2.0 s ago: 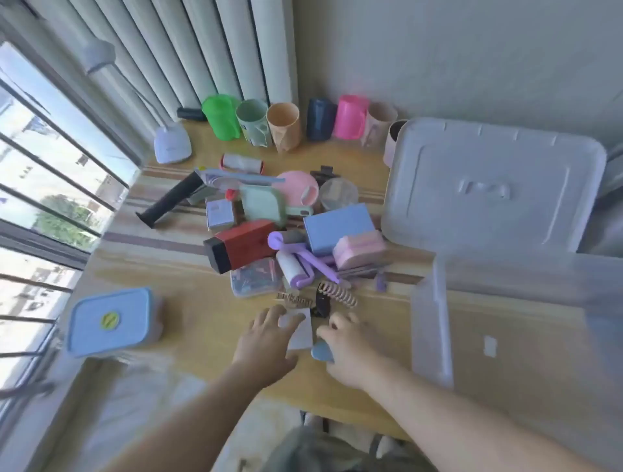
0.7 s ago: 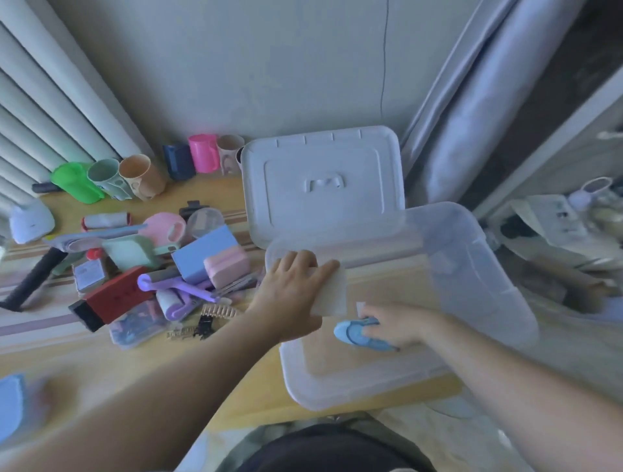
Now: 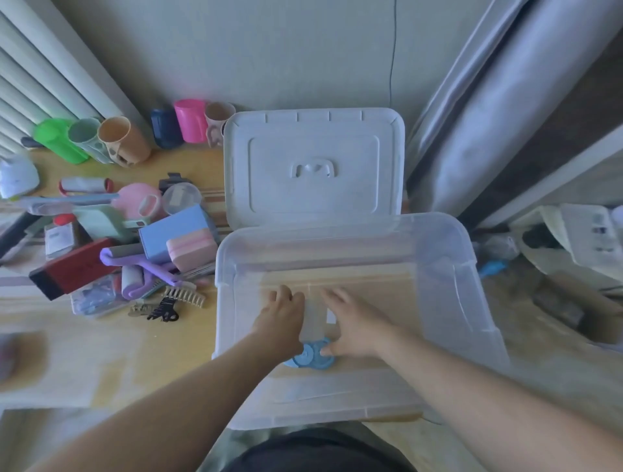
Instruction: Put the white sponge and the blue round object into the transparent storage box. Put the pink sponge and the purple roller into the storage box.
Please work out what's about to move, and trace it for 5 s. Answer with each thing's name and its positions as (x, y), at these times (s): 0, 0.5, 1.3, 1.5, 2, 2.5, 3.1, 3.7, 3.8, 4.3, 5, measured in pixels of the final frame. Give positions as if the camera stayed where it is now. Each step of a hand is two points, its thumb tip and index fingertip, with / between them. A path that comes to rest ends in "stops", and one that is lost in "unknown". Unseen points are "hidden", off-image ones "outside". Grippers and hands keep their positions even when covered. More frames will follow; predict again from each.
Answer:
white lattice sponge: (312, 315) (315, 310) (384, 279) (387, 281) (397, 281) stops
pink square sponge: (192, 250) (192, 250) (192, 250) (192, 250) (192, 250) (179, 252) (184, 254) (302, 241) (346, 272) (395, 326) (400, 320)
purple roller with gray roll: (136, 259) (136, 259) (136, 259) (136, 259) (136, 259) (136, 259) (135, 262) (148, 235) (219, 262) (336, 301) (357, 291)
left hand: (300, 346)/(298, 305) (304, 293)/(300, 298) (318, 356)/(344, 338) (309, 354)/(332, 337) (311, 313)/(315, 300) (119, 286)/(127, 260) (104, 271)/(125, 250) (108, 245)/(116, 224) (180, 268)/(191, 251) (316, 319)/(316, 308) (318, 318)/(327, 283)
right hand: (323, 351)/(322, 286) (325, 329)/(308, 280) (391, 299)/(392, 258) (405, 301)/(392, 259) (320, 300)/(303, 279) (166, 253)/(166, 245) (167, 261)/(164, 245) (302, 232)/(302, 221) (350, 261)/(348, 256) (406, 310)/(403, 306) (367, 312)/(370, 316)

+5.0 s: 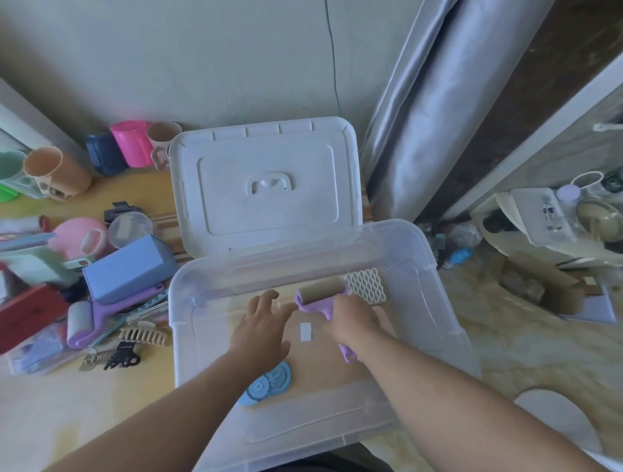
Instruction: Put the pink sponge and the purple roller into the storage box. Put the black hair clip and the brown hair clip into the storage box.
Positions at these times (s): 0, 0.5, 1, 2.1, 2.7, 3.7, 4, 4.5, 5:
black hair clip: (123, 355) (123, 355) (120, 352) (121, 332) (319, 376) stops
brown hair clip: (95, 360) (95, 360) hidden (69, 344) (282, 359) (330, 354) (362, 367) (373, 368) (373, 368)
left hand: (289, 341)/(294, 302) (255, 303)/(262, 280) (102, 388)/(98, 361) (59, 350)/(47, 338) (289, 363)/(277, 355) (337, 373)/(320, 350) (344, 381)/(356, 360) (312, 366)/(328, 355) (112, 371)/(135, 343)
right hand: (338, 326)/(342, 329) (306, 295)/(297, 268) (101, 346)/(99, 334) (44, 309)/(100, 312) (320, 384)/(319, 368) (334, 387)/(330, 351) (377, 374)/(371, 373) (366, 348)/(357, 347) (123, 345)/(113, 336)

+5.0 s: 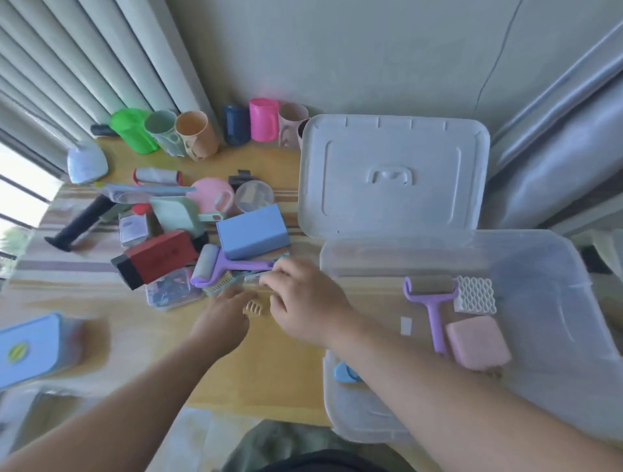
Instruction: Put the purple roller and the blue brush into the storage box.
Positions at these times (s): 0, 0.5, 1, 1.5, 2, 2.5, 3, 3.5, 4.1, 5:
purple roller with white roll: (218, 266) (218, 266) (225, 262) (220, 263) (240, 246) (408, 329) (396, 337) (359, 296) (376, 303) (376, 303)
beige claw hair clip: (252, 308) (243, 313) (232, 336) (236, 336) (314, 314) (443, 382) stops
blue brush: (237, 280) (237, 280) (237, 280) (237, 280) (237, 280) (237, 280) (237, 280) (237, 280) (237, 280) (240, 267)
slim clear plastic case: (270, 278) (270, 278) (270, 278) (270, 278) (270, 278) (270, 278) (270, 278) (270, 278) (263, 280) (253, 283)
left hand: (237, 320)/(256, 299) (224, 317)/(239, 297) (212, 280)/(214, 269) (207, 271)/(208, 264) (237, 252)/(228, 244) (408, 334)/(407, 327) (398, 309)/(401, 321) (380, 357)/(380, 336) (310, 265)/(315, 256) (220, 291)/(218, 281)
right hand: (281, 296)/(270, 286) (241, 315)/(248, 295) (239, 328)/(242, 327) (247, 324)/(250, 329) (324, 321)/(328, 303) (455, 378)/(450, 368) (442, 343)/(430, 329) (379, 296)/(376, 295) (383, 270)/(380, 255) (258, 282)/(257, 281)

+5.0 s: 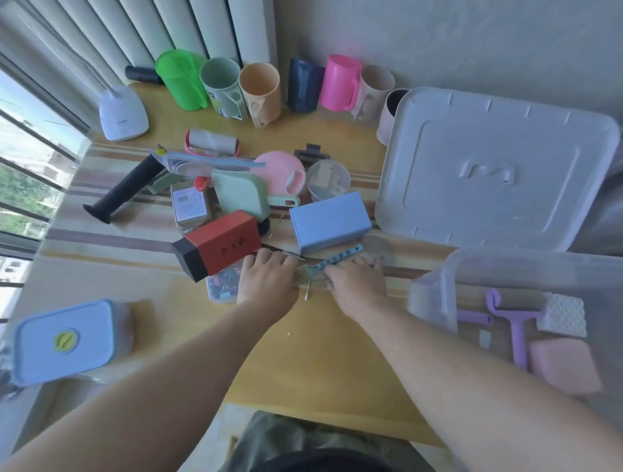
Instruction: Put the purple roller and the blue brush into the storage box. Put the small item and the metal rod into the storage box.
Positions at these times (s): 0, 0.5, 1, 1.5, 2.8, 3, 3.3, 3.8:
blue brush: (319, 266) (362, 244) (586, 337) (559, 332) (518, 405) stops
slim clear plastic case: (325, 281) (440, 302) (468, 355) (453, 362) (466, 359) stops
left hand: (292, 288)/(288, 276) (325, 265)/(325, 240) (534, 342)/(510, 311) (506, 350)/(500, 324) (503, 326)/(511, 316) (340, 301)/(346, 288) (308, 299)/(301, 294) (299, 297)/(300, 296)
right hand: (333, 281)/(329, 279) (441, 330)/(433, 279) (488, 362)/(473, 342) (459, 364)/(453, 346) (518, 336)/(513, 300) (455, 304)/(443, 284) (354, 308)/(338, 280) (355, 314)/(344, 300)

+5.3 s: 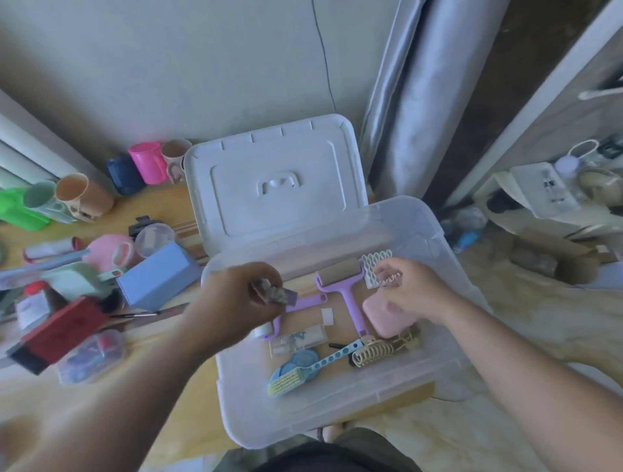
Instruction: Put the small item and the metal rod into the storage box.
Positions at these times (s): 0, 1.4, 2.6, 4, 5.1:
small purple and clear item: (276, 294) (376, 303) (407, 303) stops
thin metal rod: (134, 314) (134, 314) (134, 314) (300, 341) (306, 323)
left hand: (284, 312)/(278, 294) (399, 337)/(379, 280) (110, 339)/(122, 316) (270, 337)/(283, 332) (276, 336)/(287, 314)
right hand: (386, 293)/(374, 276) (375, 311)/(371, 309) (190, 318)/(199, 294) (318, 362)/(308, 355) (317, 305)/(312, 294)

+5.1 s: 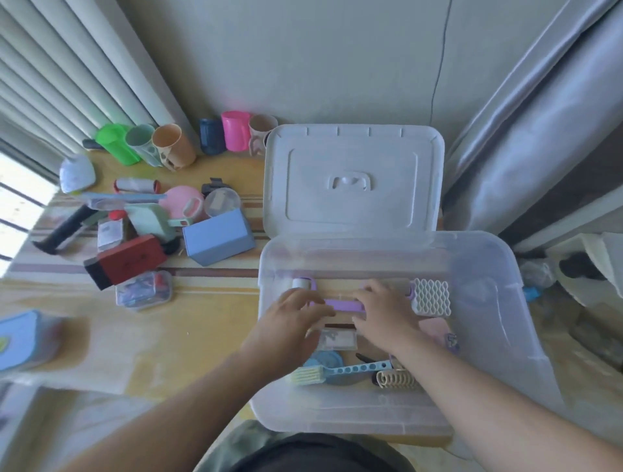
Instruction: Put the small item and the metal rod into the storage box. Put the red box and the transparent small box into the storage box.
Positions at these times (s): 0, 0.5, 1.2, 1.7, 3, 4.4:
red box with black end: (126, 261) (135, 255) (142, 270) (292, 262) (319, 310) (319, 310)
small transparent box of colorful bits: (144, 290) (144, 290) (144, 290) (144, 290) (144, 290) (340, 288)
left hand: (315, 331)/(332, 314) (141, 267)/(140, 236) (99, 294)/(108, 248) (245, 277)/(257, 226) (171, 265)/(173, 241) (307, 304)/(330, 273)
right hand: (357, 314)/(355, 301) (218, 266)/(210, 242) (156, 277)/(146, 233) (311, 289)/(318, 235) (202, 274)/(208, 241) (335, 305)/(342, 274)

